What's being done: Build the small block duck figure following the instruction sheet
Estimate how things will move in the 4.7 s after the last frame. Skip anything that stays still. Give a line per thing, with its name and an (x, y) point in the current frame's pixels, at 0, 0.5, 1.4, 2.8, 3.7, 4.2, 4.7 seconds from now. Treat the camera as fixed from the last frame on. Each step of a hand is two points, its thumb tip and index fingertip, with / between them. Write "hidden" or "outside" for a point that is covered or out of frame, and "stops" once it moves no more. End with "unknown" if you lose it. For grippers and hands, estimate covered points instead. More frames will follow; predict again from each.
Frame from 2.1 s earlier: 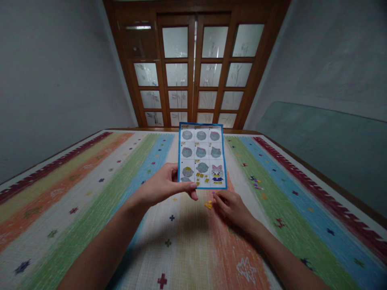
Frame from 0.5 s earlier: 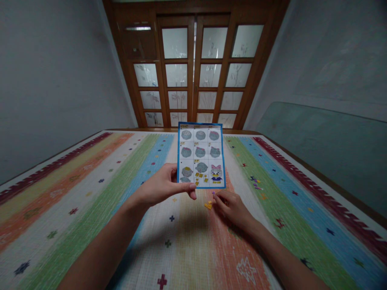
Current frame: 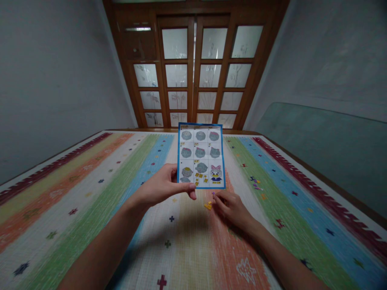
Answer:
small orange block: (206, 205) (206, 205) (207, 206) (202, 217) stops
small orange block: (209, 208) (209, 208) (211, 208) (205, 225) stops
right hand: (215, 196)/(214, 203) (217, 194)/(214, 199) (211, 208)/(213, 212) (210, 206)/(207, 209) unknown

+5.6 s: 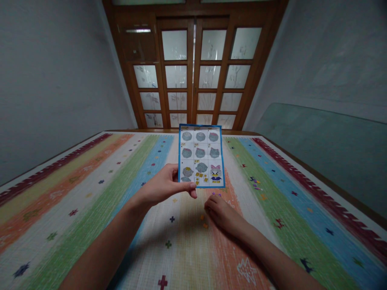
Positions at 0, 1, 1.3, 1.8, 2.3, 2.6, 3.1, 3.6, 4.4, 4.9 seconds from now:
right hand: (210, 207)/(206, 214) (210, 208)/(207, 214) (207, 209)/(202, 214) (204, 219)/(202, 222) (205, 216)/(202, 220) (205, 216)/(202, 220) (204, 216)/(202, 219) (204, 214)/(202, 219) (205, 214)/(201, 216) (205, 213)/(200, 215)

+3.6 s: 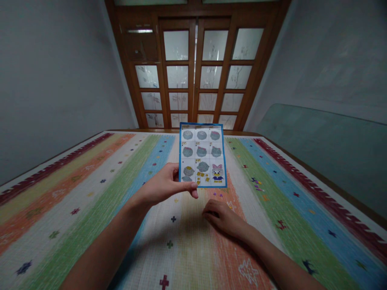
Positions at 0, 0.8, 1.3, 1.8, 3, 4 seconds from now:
right hand: (205, 215)/(203, 219) (205, 214)/(201, 216) (206, 213)/(201, 215) (206, 215)/(201, 215) (205, 217)/(199, 215) (211, 219)/(210, 220)

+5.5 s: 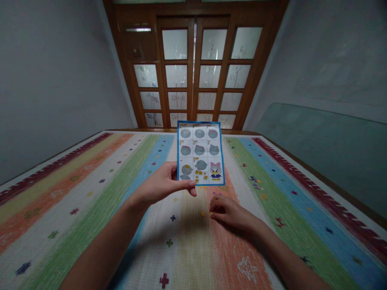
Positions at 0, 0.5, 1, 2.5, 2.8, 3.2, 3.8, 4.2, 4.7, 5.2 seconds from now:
right hand: (212, 215)/(212, 217) (211, 215)/(212, 217) (212, 215)/(212, 217) (212, 215)/(212, 216) (212, 215)/(212, 216) (212, 215)/(211, 216) (212, 215)/(212, 217) (212, 215)/(211, 216) (212, 214)/(212, 215) (224, 193)/(222, 195)

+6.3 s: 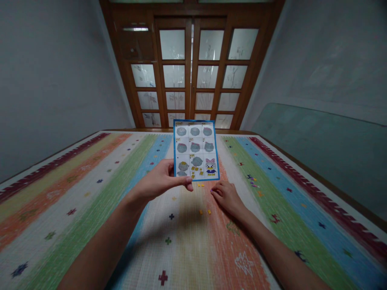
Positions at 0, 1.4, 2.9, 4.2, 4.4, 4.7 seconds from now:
right hand: (212, 191)/(212, 193) (203, 212)/(202, 215) stops

